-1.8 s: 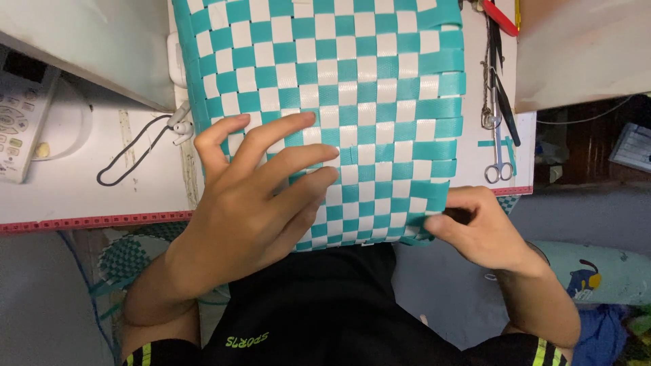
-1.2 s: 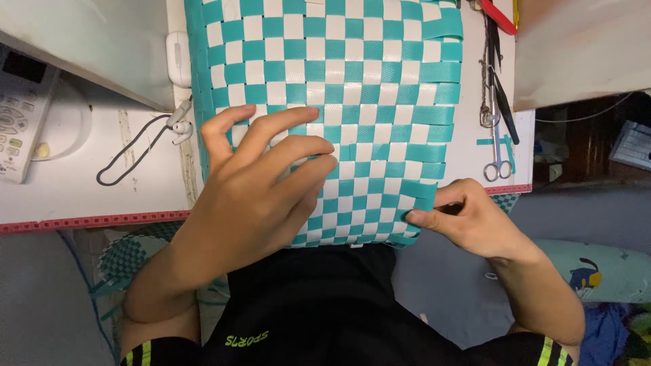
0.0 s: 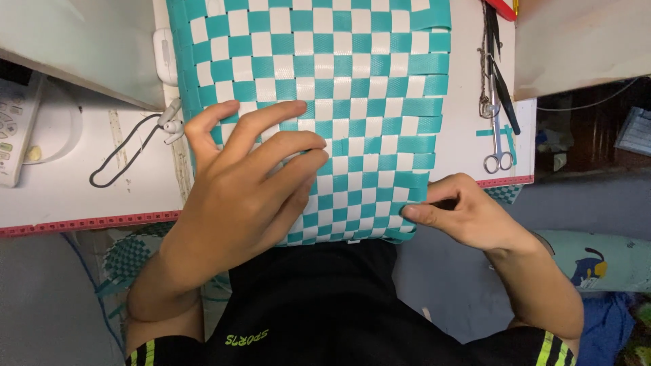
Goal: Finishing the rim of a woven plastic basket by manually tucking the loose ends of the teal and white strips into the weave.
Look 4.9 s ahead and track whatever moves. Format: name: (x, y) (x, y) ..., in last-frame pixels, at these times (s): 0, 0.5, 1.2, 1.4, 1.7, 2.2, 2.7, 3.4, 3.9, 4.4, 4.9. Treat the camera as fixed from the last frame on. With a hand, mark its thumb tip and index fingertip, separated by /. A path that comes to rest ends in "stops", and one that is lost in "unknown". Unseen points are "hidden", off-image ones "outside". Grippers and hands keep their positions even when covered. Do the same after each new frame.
left hand: (307, 164)/(319, 167) (308, 160)/(325, 162) (304, 156)/(320, 162) (300, 153)/(319, 153) (285, 155)/(319, 150) (306, 156)/(330, 155) (303, 157)/(332, 151) (299, 147)/(331, 143) (299, 143)/(330, 143) stops
right hand: (404, 210)/(408, 229) (412, 217)/(408, 227) (400, 233)/(387, 229) (393, 235)/(380, 228) (389, 230)/(379, 223) (376, 229)/(372, 204) (345, 240)/(356, 229) (361, 223)/(371, 226) (362, 221)/(375, 231) (361, 224)/(368, 230) (367, 215)/(410, 168)

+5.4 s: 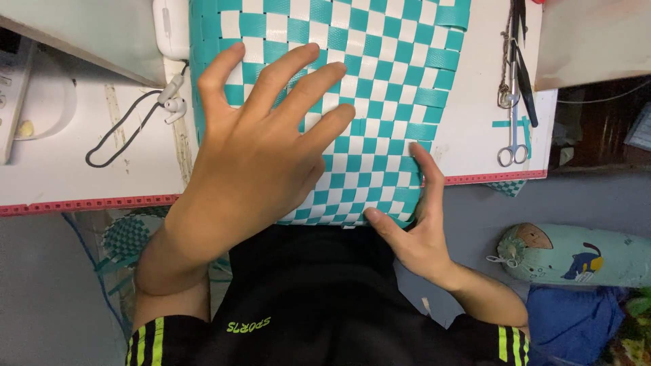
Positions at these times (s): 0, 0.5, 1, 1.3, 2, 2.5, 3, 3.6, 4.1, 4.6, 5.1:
teal and white woven plastic basket: (325, 96) (323, 95) (326, 96) (337, 98) (334, 92) (333, 95) (331, 94) (338, 89) (349, 86) (355, 86) (356, 86)
left hand: (300, 123)/(334, 117) (298, 126)/(333, 116) (303, 130)/(334, 114) (326, 147)/(326, 151) (337, 112)/(340, 136) (309, 104)/(343, 109) (313, 101)/(338, 106) (286, 159)/(295, 140) (270, 141)/(289, 131) (276, 153)/(288, 128) (287, 154)/(295, 138)
right hand: (371, 211)/(414, 149) (368, 215)/(401, 141) (368, 216)/(404, 144) (371, 220)/(376, 206) (366, 213)/(376, 210) (363, 211)/(373, 211) (364, 205)/(375, 210) (362, 197)/(374, 201) (360, 205)/(361, 202) (407, 210)/(403, 190) (409, 213)/(391, 202)

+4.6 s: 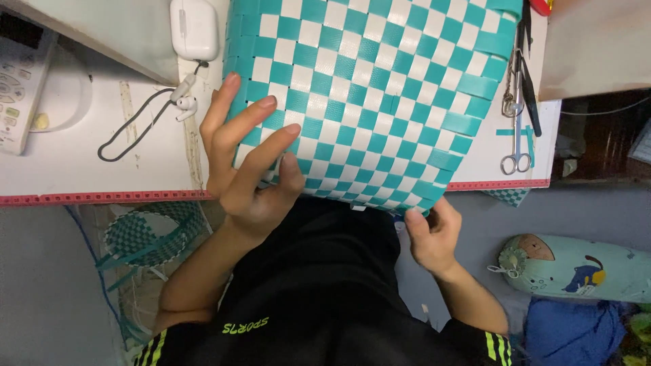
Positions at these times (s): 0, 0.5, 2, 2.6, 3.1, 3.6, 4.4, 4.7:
left hand: (287, 150)/(300, 127) (297, 153)/(306, 137) (383, 191)/(379, 157) (377, 212)/(373, 160) stops
right hand: (411, 213)/(407, 194) (413, 216)/(395, 205) (377, 202)/(383, 168) (373, 203)/(377, 164) (370, 202)/(375, 162) (405, 216)/(394, 185) (400, 208)/(394, 196) (396, 205)/(405, 216)

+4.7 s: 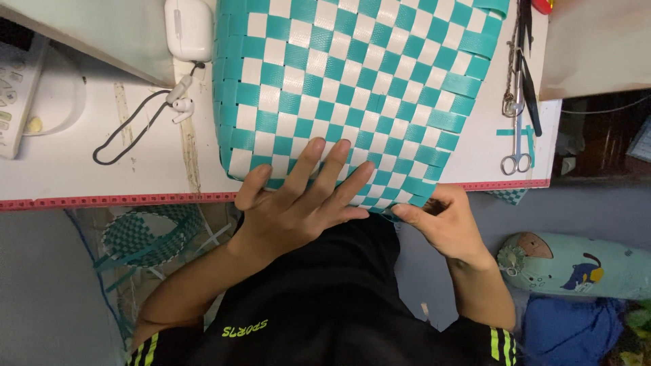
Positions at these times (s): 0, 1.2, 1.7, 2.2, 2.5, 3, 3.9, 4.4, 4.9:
teal and white woven plastic basket: (353, 94) (357, 91) (360, 85) (359, 83) (358, 84) (364, 86) (392, 79) (395, 79) (398, 77)
left hand: (379, 211)/(371, 161) (380, 205)/(378, 155) (380, 198)/(382, 150) (382, 202)/(384, 155) (380, 204)/(382, 157) (312, 196)/(292, 172) (303, 187)/(184, 111) (309, 180)/(196, 112) (313, 174)/(204, 114)
right hand: (397, 207)/(406, 218) (405, 196)/(394, 189) (418, 196)/(402, 189) (430, 192)/(409, 185) (415, 204)/(404, 200) (405, 217)/(405, 198) (428, 228)/(411, 188) (424, 222)/(436, 222) (419, 206)/(418, 199)

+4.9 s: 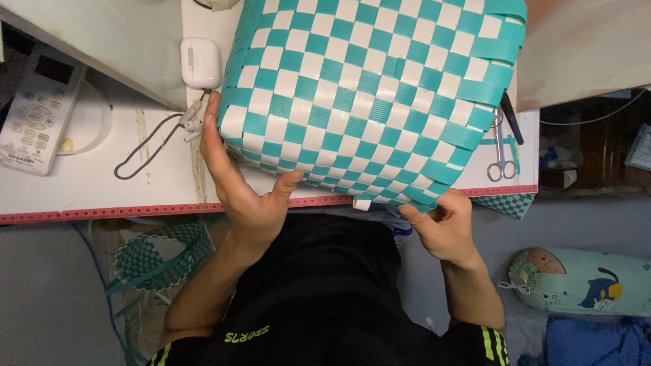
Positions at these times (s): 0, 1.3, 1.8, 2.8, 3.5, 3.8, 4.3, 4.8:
teal and white woven plastic basket: (370, 91) (360, 95) (355, 92) (415, 62) (374, 67) (365, 67) (360, 68) (368, 68)
left hand: (299, 173)/(206, 122) (356, 194)/(346, 199) (344, 193)/(341, 198) (468, 205)/(504, 200) (425, 231)/(417, 208) (408, 191)/(391, 216) (383, 158)/(397, 173) (407, 202)/(407, 156)
right hand: (404, 207)/(404, 202) (401, 211)/(396, 193) (368, 225)/(374, 187) (484, 184)/(531, 153) (419, 189)/(446, 126) (406, 188)/(418, 138) (403, 192)/(420, 153) (419, 198)/(434, 129)

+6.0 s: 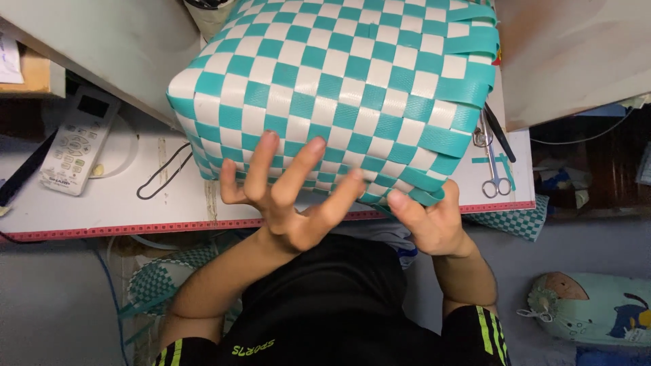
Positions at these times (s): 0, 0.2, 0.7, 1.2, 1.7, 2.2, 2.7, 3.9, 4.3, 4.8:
teal and white woven plastic basket: (341, 100) (337, 100) (367, 76) (386, 95) (416, 42) (423, 56) (389, 94) (401, 69) (362, 37) (369, 37)
left hand: (364, 181)/(357, 176) (347, 179)/(352, 166) (373, 169)/(385, 169) (438, 211)/(433, 60) (374, 137)/(337, 62) (311, 96)/(312, 141) (292, 136)/(291, 157) (274, 141)/(286, 167) (291, 114)/(277, 102) (286, 107)/(283, 106)
right hand: (389, 197)/(380, 176) (394, 202)/(379, 168) (516, 130)/(491, 106) (522, 52)/(509, 12) (337, 128)/(326, 95) (381, 141)/(364, 116) (356, 144)/(344, 134) (397, 151)/(357, 151) (418, 89)/(368, 96) (407, 113)/(409, 109)

